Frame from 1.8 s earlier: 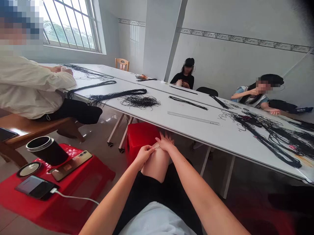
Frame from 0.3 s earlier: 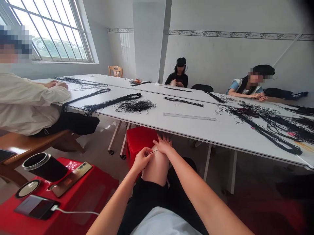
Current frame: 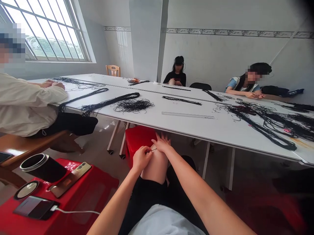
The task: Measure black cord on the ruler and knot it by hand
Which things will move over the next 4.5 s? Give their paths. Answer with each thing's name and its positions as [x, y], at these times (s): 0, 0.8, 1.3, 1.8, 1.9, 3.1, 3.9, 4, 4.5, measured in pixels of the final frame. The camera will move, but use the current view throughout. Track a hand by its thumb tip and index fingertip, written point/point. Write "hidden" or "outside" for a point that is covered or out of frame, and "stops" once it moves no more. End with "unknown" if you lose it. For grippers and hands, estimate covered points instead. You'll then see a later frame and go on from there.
thin black cord: [153, 150] [153, 150] [153, 149] [154, 150] [154, 149] [161, 151] [166, 167] [166, 167] [163, 162]
left hand: [151, 152]/[152, 152] [152, 153]/[151, 153] [150, 152]/[151, 152] [152, 152]/[152, 153] [152, 152]/[152, 153] [160, 148]/[157, 151] [165, 162]/[163, 165] [163, 163]/[161, 165] [143, 155]/[143, 157]

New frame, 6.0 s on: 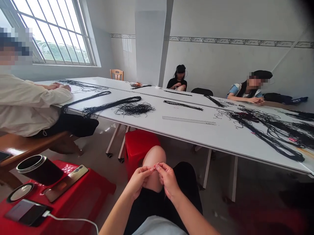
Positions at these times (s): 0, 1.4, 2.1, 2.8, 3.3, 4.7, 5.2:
left hand: [155, 169]/[154, 172] [152, 169]/[149, 171] [149, 168]/[146, 171] stops
right hand: [156, 164]/[156, 167] [160, 175]/[165, 164] [157, 176]/[161, 163] [154, 169]/[160, 156] [147, 174]/[154, 159] unknown

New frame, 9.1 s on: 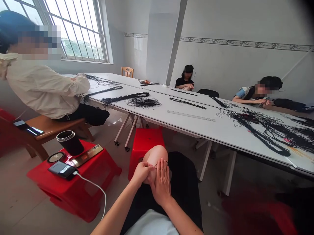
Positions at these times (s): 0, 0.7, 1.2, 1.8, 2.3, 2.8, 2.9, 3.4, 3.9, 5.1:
thin black cord: [155, 166] [155, 161] [155, 159] [154, 159] [156, 158] [156, 157] [156, 157] [155, 156] stops
left hand: [155, 167]/[152, 170] [154, 161]/[149, 165] [154, 160]/[149, 163] [154, 159]/[150, 162] [155, 158]/[152, 161] [155, 158]/[152, 160] [155, 157]/[152, 160] [154, 157]/[152, 159] [154, 157]/[152, 159] [155, 155]/[150, 157]

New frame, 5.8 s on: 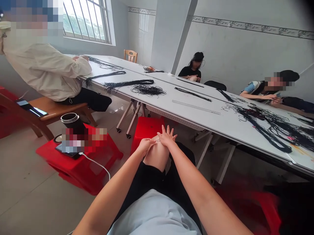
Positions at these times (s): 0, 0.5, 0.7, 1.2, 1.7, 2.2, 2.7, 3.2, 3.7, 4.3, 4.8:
thin black cord: [157, 142] [157, 142] [156, 141] [156, 141] [156, 141] [153, 142] [151, 143] [144, 143] [156, 142] [157, 140] [159, 141]
left hand: [157, 142]/[154, 143] [157, 142]/[153, 143] [156, 142]/[153, 143] [156, 142]/[152, 143] [157, 140]/[154, 145] [152, 144]/[150, 146] [149, 145]/[146, 147] [137, 143]/[135, 147] [155, 140]/[154, 143] [159, 139]/[158, 139] [160, 140]/[158, 143]

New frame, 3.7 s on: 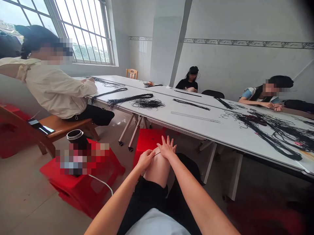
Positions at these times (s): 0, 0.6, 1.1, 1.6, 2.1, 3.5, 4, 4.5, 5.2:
thin black cord: [157, 154] [158, 152] [160, 153] [159, 164] [162, 166] [159, 161] [159, 159] stops
left hand: [156, 152]/[155, 155] [160, 151]/[159, 151] [161, 152]/[160, 156] [155, 164]/[153, 167] [158, 166]/[155, 168] [159, 161]/[156, 164] [159, 158]/[156, 162] [159, 157]/[155, 160] [158, 156]/[156, 159]

